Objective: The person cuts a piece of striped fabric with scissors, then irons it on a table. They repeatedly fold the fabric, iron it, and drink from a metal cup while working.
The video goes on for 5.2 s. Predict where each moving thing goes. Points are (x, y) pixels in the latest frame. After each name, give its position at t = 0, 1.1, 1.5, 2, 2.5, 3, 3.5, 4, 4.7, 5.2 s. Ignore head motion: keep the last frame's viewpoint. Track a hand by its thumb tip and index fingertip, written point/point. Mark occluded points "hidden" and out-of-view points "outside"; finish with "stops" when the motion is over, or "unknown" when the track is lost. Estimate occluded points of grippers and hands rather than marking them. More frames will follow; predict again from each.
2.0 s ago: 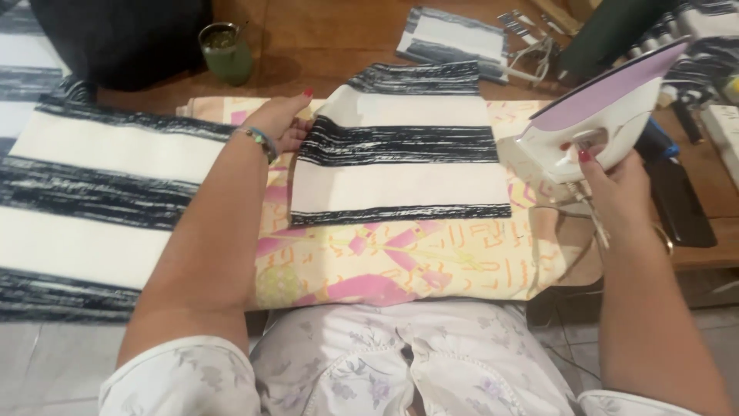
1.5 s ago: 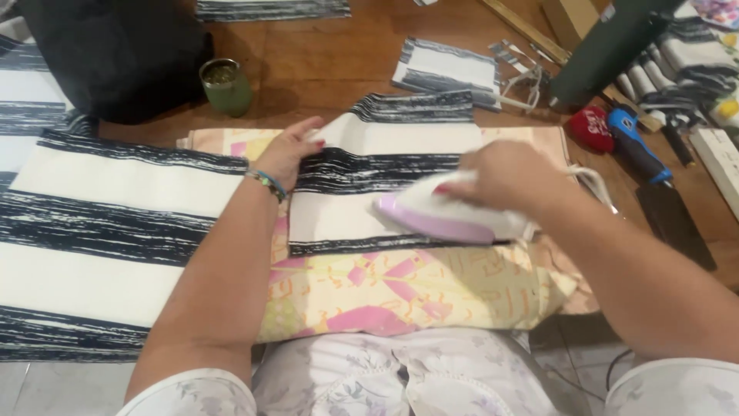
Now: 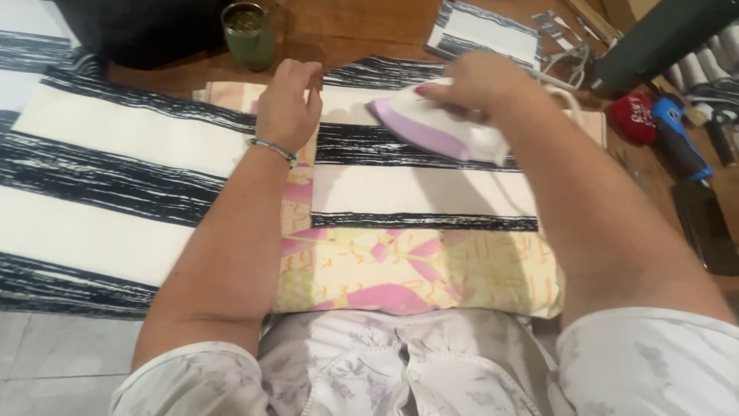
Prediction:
white and lilac iron: (445, 125) (493, 155) (447, 157) (463, 217) (411, 137) (384, 209) (519, 206) (385, 212) (482, 205) (452, 209)
left hand: (311, 90)/(320, 77) (323, 102)/(330, 90) (318, 102)/(327, 91) (318, 100)/(326, 90) (316, 82)/(319, 69) (309, 82)/(311, 72) (321, 90)/(323, 81) (303, 71)/(308, 68) (297, 93)/(305, 93) (296, 76)/(300, 74)
right hand: (415, 93)/(454, 109) (476, 118)/(529, 133) (425, 124)/(465, 143) (446, 200)/(479, 196) (386, 99)/(437, 128) (371, 196)/(409, 182) (521, 194)/(556, 190) (380, 206)/(420, 187) (478, 195)/(514, 190) (450, 201)/(489, 192)

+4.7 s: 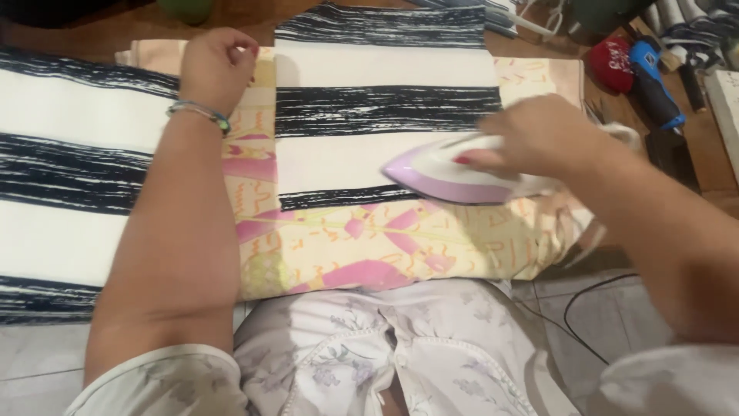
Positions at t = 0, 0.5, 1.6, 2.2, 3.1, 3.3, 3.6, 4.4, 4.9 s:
white and lilac iron: (462, 170) (431, 176) (491, 101) (381, 145) (550, 103) (579, 108) stops
navy and white striped fabric piece: (387, 110) (387, 110) (387, 110) (387, 110) (387, 110) (387, 110) (399, 110) (409, 169) (413, 187)
left hand: (247, 51)/(256, 50) (243, 30)/(248, 27) (223, 18)/(228, 32) (245, 36)/(249, 42) (261, 46)/(264, 52) (309, 140)/(309, 145) (294, 203)/(313, 180) (299, 271)/(302, 268) (315, 301)/(319, 290)
right hand: (459, 159)/(495, 152) (429, 168)/(469, 155) (474, 55)/(509, 62) (365, 132)/(394, 115) (555, 45)/(605, 60) (508, 108)/(534, 136) (515, 187)/(502, 171) (536, 267)/(507, 249) (552, 280)/(530, 271)

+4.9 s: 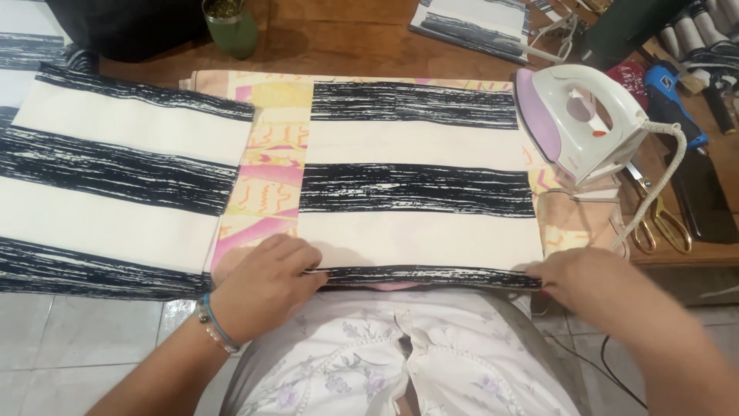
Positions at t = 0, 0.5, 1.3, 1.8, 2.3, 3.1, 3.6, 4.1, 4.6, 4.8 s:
white and lilac iron: (577, 124) (567, 114) (487, 138) (428, 121) (347, 111) (557, 98) (610, 91) (602, 98) stops
navy and white striped fabric piece: (418, 187) (413, 183) (413, 183) (413, 183) (413, 183) (413, 183) (413, 183) (415, 181) (386, 165) outside
left hand: (321, 282)/(324, 272) (391, 294)/(423, 264) (312, 196)/(305, 164) (316, 197)/(301, 181) (312, 192)/(299, 190) (311, 191)/(298, 201) (305, 182)/(295, 179) (306, 187)/(294, 177) (306, 189)/(294, 179) (298, 187)/(292, 166)
right hand: (556, 282)/(535, 274) (581, 95)/(608, 83) (471, 130)/(503, 114) (424, 110)/(440, 86) (316, 94)/(356, 96) (564, 56)/(608, 76) (600, 126)/(619, 126) (507, 184)/(521, 181) (440, 68)/(424, 55) outside

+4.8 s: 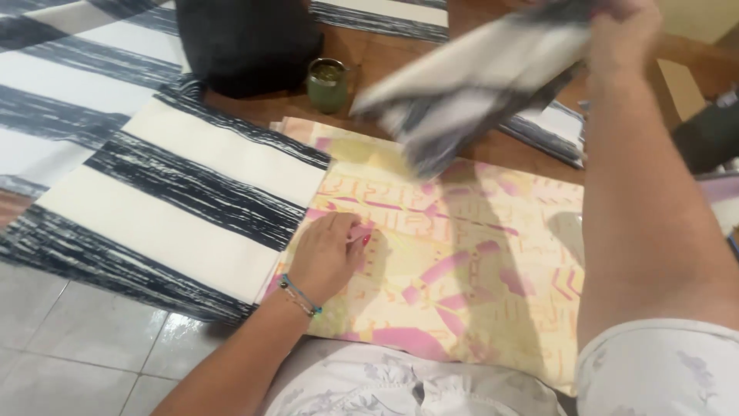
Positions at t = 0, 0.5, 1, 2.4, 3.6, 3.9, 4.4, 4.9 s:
green metal mate cup: (328, 86) (328, 86) (328, 86) (519, 144) (591, 311) (587, 310) (586, 308) (522, 152)
left hand: (360, 243)/(360, 223) (368, 239)/(360, 229) (361, 103)/(308, 57) (532, 177)/(505, 113) (583, 336)/(616, 280) (578, 339)/(612, 277) (578, 337)/(612, 268) (523, 198)/(524, 124)
right hand: (605, 13)/(612, 2) (495, 134)/(507, 116) (444, 180)/(444, 163) (446, 180)/(445, 172) (446, 180)/(442, 177) stops

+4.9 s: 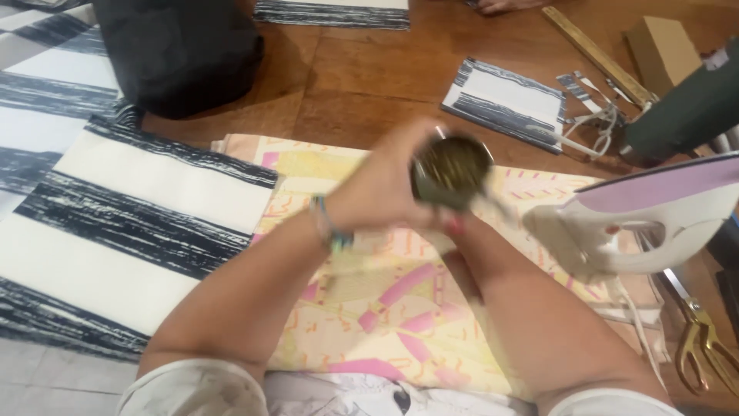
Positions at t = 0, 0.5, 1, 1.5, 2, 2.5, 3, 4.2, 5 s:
navy and white striped fabric piece: (133, 231) (133, 231) (133, 231) (133, 231) (133, 231) (116, 222) (114, 226) (106, 232) (4, 261)
green metal mate cup: (450, 171) (280, 87) (269, 91) (267, 105) stops
left hand: (450, 228)/(448, 139) (308, 109)/(267, 74) (295, 110)/(253, 79) (255, 79)/(223, 65) (283, 180)/(264, 174) (269, 173)/(265, 174) (256, 165)/(243, 161) (235, 164)/(250, 157) outside
right hand: (400, 198)/(396, 192) (401, 192)/(395, 189) (401, 192)/(396, 189) (397, 189)/(396, 189) (400, 199)/(396, 190) (400, 199)/(395, 190) (401, 197)/(396, 188) (401, 198)/(395, 190) (400, 228)/(399, 209)

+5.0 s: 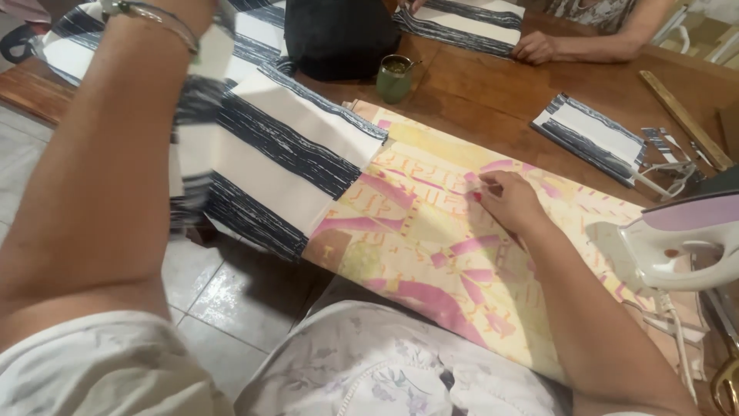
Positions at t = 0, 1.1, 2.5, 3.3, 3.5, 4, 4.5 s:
white and lilac iron: (687, 240) (687, 240) (698, 233) (535, 257) (578, 284) (590, 312) (497, 259)
navy and white striped fabric piece: (199, 127) (600, 113) (503, 193) stops
left hand: (238, 13)/(233, 23) (470, 49)/(470, 53) (469, 284)/(484, 257) (408, 211)/(388, 201) (410, 214)/(377, 217) (407, 213)/(385, 220) (406, 208)/(389, 213)
right hand: (478, 194)/(479, 181) outside (700, 238)/(719, 238) (532, 220)/(560, 250) (576, 249)/(605, 282) (596, 287)/(620, 302) (497, 233)/(519, 236)

